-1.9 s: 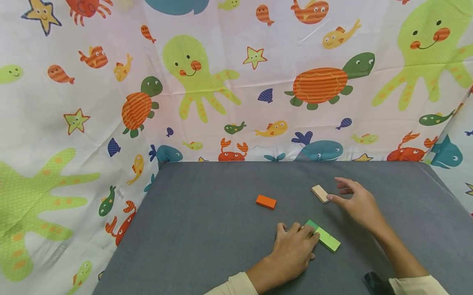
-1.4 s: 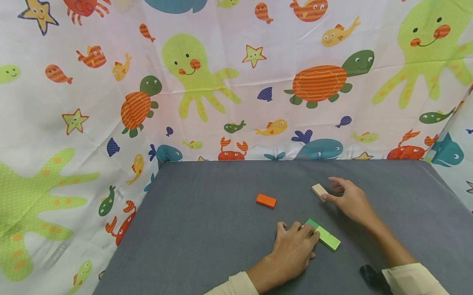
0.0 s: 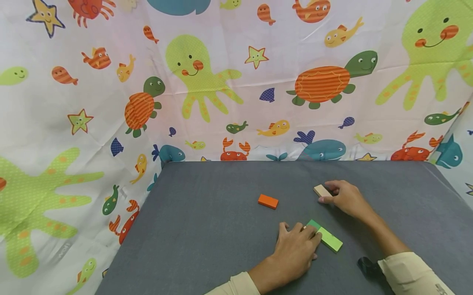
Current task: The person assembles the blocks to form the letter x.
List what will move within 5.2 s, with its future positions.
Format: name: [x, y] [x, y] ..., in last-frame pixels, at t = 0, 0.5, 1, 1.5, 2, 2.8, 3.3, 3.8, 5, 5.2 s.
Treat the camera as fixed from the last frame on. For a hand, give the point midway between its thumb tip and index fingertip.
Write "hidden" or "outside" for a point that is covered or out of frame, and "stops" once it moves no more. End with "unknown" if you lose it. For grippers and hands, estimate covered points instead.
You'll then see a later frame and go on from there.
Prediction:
plain wooden block: [323, 193] [324, 193] [325, 194] [327, 194] [329, 195] [327, 196] [326, 198] [327, 201] [326, 211] [325, 212]
right hand: [322, 192] [323, 194] [326, 193] [326, 194] [328, 195] [327, 196] [326, 198] [326, 201] [324, 210] [324, 211]

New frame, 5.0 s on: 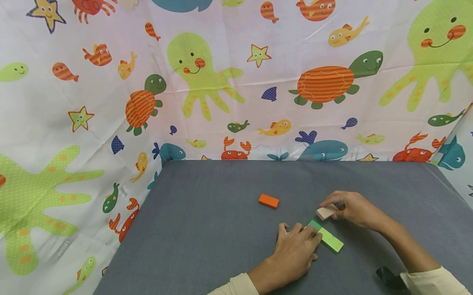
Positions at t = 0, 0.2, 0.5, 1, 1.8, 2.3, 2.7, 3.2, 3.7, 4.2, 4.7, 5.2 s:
left hand: [321, 244] [321, 244] [321, 244] [321, 244] [320, 244] [320, 244] [321, 244] [320, 244] [321, 243] [321, 241] [316, 233] [292, 208]

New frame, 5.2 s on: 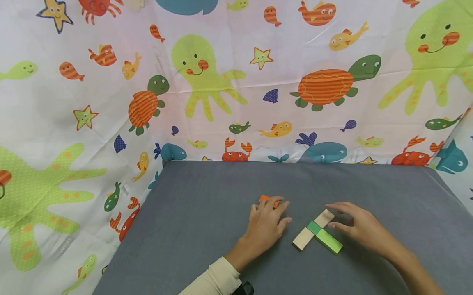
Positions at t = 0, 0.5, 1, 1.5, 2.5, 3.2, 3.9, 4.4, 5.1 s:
orange block: [269, 202] [269, 202] [269, 202] [269, 202] [269, 202] [269, 202] [269, 202] [272, 203] [280, 204]
left hand: [292, 210] [277, 202] [272, 200] [270, 200] [270, 199] [269, 199] [269, 200] [272, 200] [280, 200]
right hand: [327, 216] [327, 217] [325, 218] [322, 223] [321, 230] [321, 232] unknown

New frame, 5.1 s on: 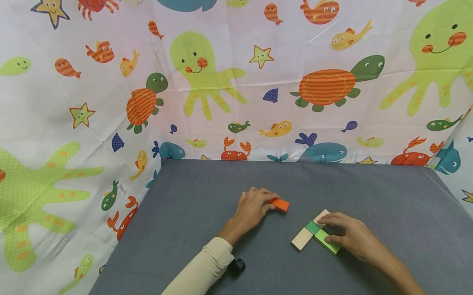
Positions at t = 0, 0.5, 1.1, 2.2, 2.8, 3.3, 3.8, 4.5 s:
orange block: [279, 204] [285, 206] [290, 209] [294, 213] [297, 214] [298, 216] stops
left hand: [279, 200] [284, 203] [288, 206] [292, 207] [295, 210] [296, 211] [298, 212] [299, 213]

